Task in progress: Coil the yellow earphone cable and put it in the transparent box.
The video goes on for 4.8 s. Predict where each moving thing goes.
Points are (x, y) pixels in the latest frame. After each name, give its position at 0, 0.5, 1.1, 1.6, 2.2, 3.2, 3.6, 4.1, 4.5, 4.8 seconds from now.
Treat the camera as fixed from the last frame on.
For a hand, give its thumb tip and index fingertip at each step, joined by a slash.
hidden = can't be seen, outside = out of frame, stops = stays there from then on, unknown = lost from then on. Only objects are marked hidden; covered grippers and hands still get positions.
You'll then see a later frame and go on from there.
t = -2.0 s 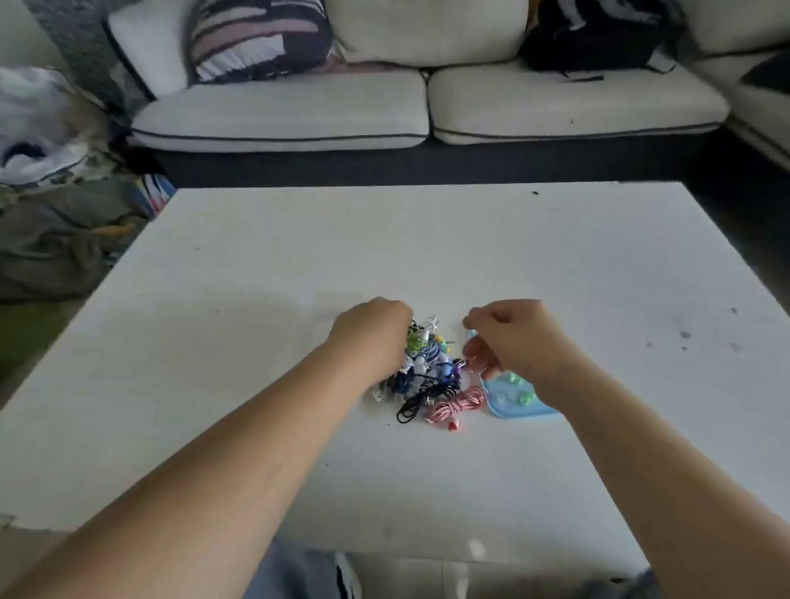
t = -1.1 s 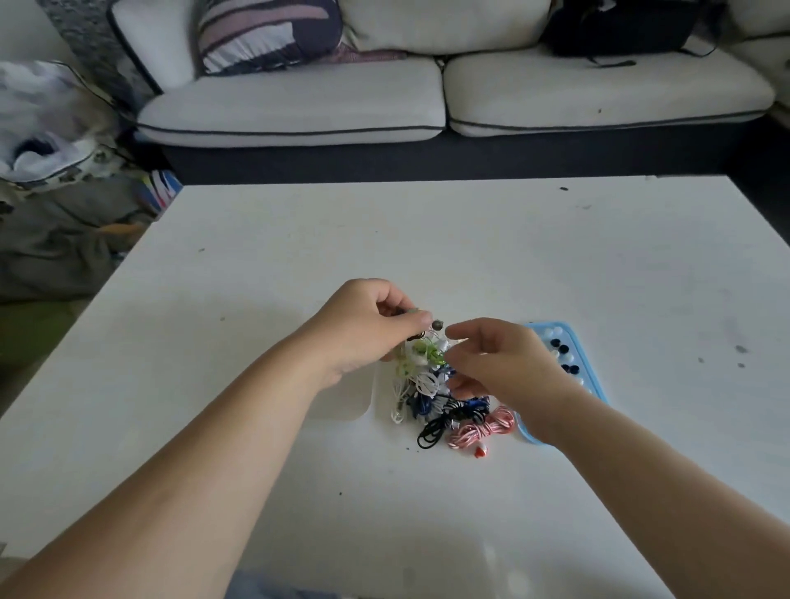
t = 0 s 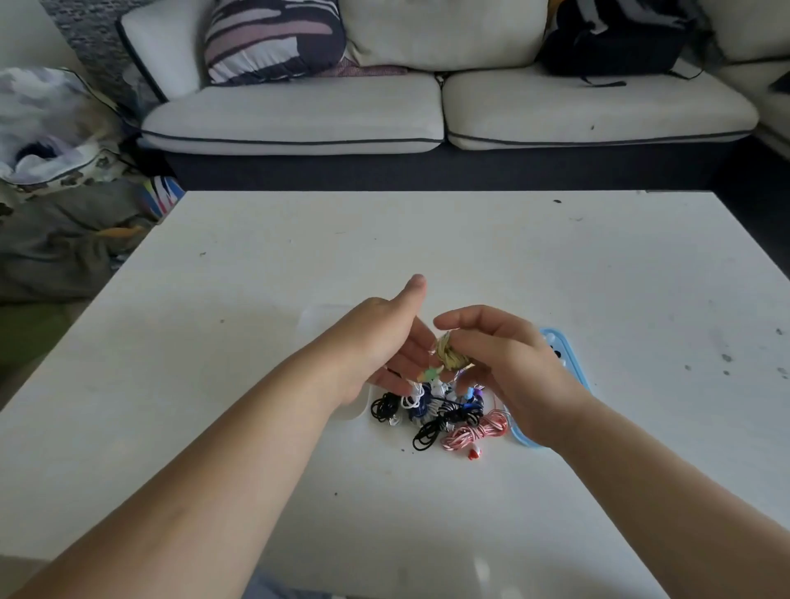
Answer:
yellow earphone cable: (452, 353) (515, 361) (514, 384) (535, 343) (500, 402) (501, 419) (514, 436) (503, 436) (490, 417) (488, 408)
left hand: (423, 279)/(436, 346) (499, 320)/(527, 348) (530, 324)/(540, 344) (536, 361)/(537, 372) (551, 346)/(536, 359) (546, 350)/(552, 347) (554, 373)/(557, 372) (545, 374)/(545, 370) (527, 344)/(533, 337) (527, 335)/(536, 326)
right hand: (450, 343)/(438, 332) (527, 363)/(512, 355) (558, 342)/(556, 312) (548, 334)/(526, 315) (554, 346)/(530, 337) (557, 373)/(545, 351) (592, 415)/(584, 424) (570, 421)/(553, 420) (561, 356)/(553, 364) (550, 349)/(542, 356)

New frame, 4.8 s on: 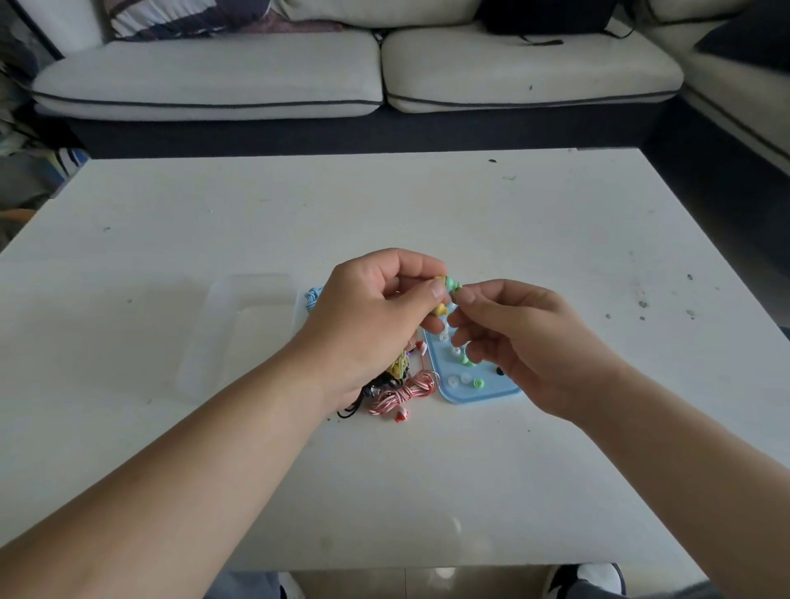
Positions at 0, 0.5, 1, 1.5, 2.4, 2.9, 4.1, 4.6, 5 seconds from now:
yellow earphone cable: (399, 366) (401, 372) (412, 369) (403, 366) (414, 366) (412, 365) (426, 387) (435, 348) (436, 355)
left hand: (434, 286)/(442, 276) (434, 291)/(444, 284) (434, 283)/(439, 278) (439, 287)/(449, 282) (441, 282)/(447, 274) (442, 287)/(452, 278) (445, 316)/(444, 301) (432, 304)/(436, 277) (445, 305)/(445, 271)
right hand: (461, 300)/(454, 309) (462, 299)/(461, 307) (457, 293)/(450, 296) (474, 289)/(461, 291) (464, 282)/(456, 291) (472, 281)/(460, 288) (482, 355)/(477, 359) (459, 322)/(466, 313) (469, 310)/(464, 300)

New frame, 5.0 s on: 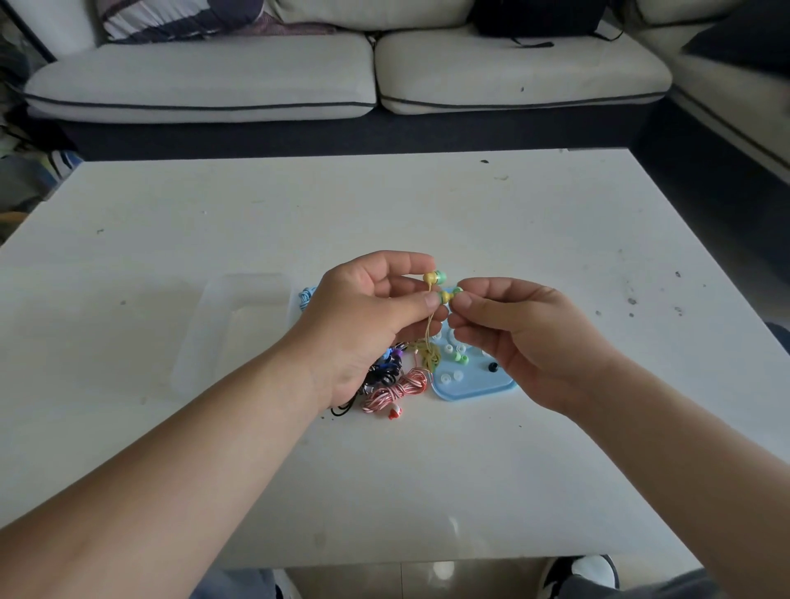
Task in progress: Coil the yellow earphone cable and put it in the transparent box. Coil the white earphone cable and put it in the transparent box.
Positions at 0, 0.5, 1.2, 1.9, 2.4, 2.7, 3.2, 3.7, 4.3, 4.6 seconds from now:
yellow earphone cable: (427, 351) (421, 342) (419, 339) (424, 345) (329, 333) (261, 322) (234, 322) hidden hidden hidden
white earphone cable: hidden hidden hidden hidden (323, 353) (323, 353) (323, 353) (323, 353) (315, 272) (306, 252)
left hand: (435, 302)/(435, 268) (432, 294)/(431, 260) (429, 289)/(428, 259) (426, 295)/(427, 265) (338, 277)/(336, 245) (274, 294)/(282, 278) (258, 332)/(243, 337) (269, 307)/(287, 286) (324, 284)/(312, 285) (312, 235)/(308, 249)
right hand: (459, 306)/(454, 298) (464, 299)/(454, 299) (453, 297)/(445, 299) (457, 291)/(441, 294) (357, 361)/(337, 346) (280, 340)/(291, 340) (306, 314)/(289, 307) (371, 306)/(357, 301) (359, 340)/(353, 319) (341, 334)/(332, 282)

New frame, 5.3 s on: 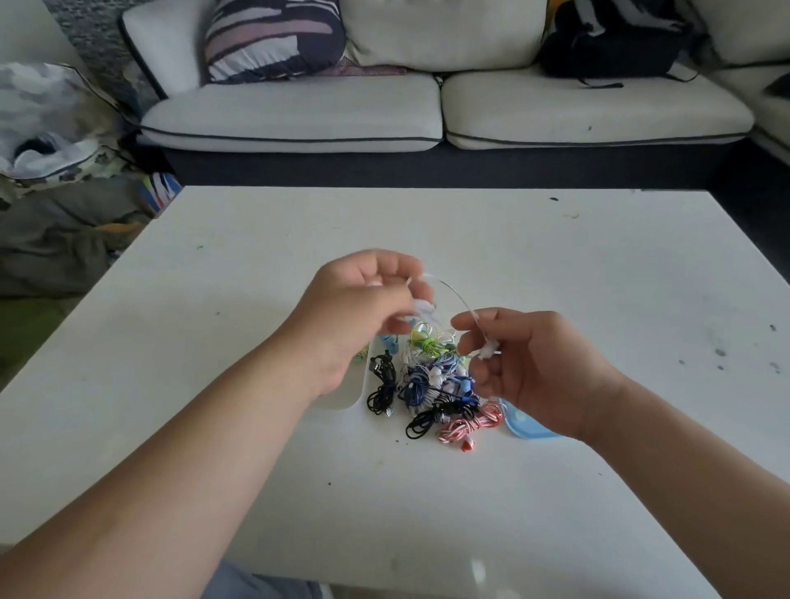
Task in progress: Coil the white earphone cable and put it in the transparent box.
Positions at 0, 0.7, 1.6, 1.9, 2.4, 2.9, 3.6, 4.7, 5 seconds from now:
white earphone cable: (422, 303) (475, 351) (399, 396) (398, 402) (483, 326) (535, 359) (517, 361) (418, 393) (419, 394)
left hand: (412, 304)/(421, 276) (458, 341)/(479, 339) (464, 313)/(464, 314) (468, 311)/(470, 313) (478, 318)/(488, 318) (525, 359)/(524, 354) (506, 345)/(506, 341) (489, 302)/(492, 298) (481, 299)/(487, 292)
right hand: (476, 330)/(450, 333) (483, 358)/(445, 348) (477, 313)/(464, 331) (476, 333)/(465, 331) (494, 327)/(483, 337) (558, 407)/(551, 420) (552, 387)/(548, 400) (511, 316)/(505, 316) (508, 309)/(500, 314)

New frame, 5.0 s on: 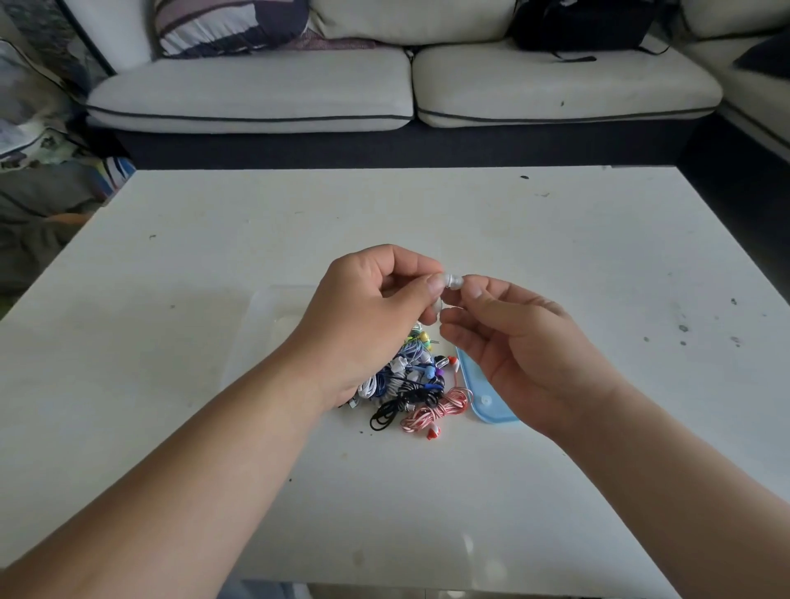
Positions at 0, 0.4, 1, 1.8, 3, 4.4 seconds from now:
white earphone cable: (368, 387) (375, 388) (382, 386) (454, 341) (458, 319) (381, 386)
left hand: (434, 283)/(440, 275) (444, 281)/(445, 276) (440, 290)/(446, 280) (463, 339)/(462, 318) (463, 309)/(457, 286) (437, 291)/(430, 269)
right hand: (463, 292)/(453, 298) (469, 290)/(456, 295) (474, 288)/(449, 309) (501, 377)/(500, 394) (493, 319)/(481, 315) (470, 322)/(461, 305)

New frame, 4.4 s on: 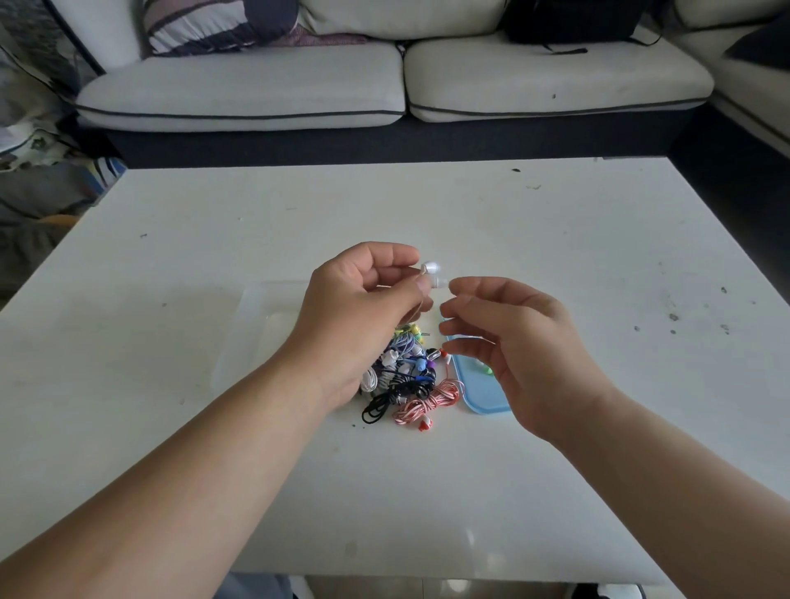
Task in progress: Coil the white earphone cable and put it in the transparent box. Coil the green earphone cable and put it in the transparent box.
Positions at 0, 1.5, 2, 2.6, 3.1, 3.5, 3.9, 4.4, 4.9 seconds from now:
white earphone cable: (369, 378) (293, 349) hidden hidden hidden hidden hidden hidden hidden
green earphone cable: (406, 332) (406, 332) (406, 332) (393, 332) (404, 230) (368, 215) (402, 297) (411, 312) (421, 289)
left hand: (423, 283)/(416, 260) (285, 343)/(286, 351) (297, 314)/(321, 301) (369, 331)/(387, 329) (406, 272)/(400, 261) (402, 256)/(398, 244) (415, 218)/(436, 337) (421, 266)/(444, 350) (423, 291)/(424, 301)
right hand: (457, 313)/(449, 296) (333, 305)/(327, 322) (413, 295)/(399, 298) (436, 337)/(415, 337) (413, 329)/(419, 273) (422, 309)/(413, 325) (451, 278)/(420, 288) (431, 308)/(400, 356) (465, 287)/(452, 296)

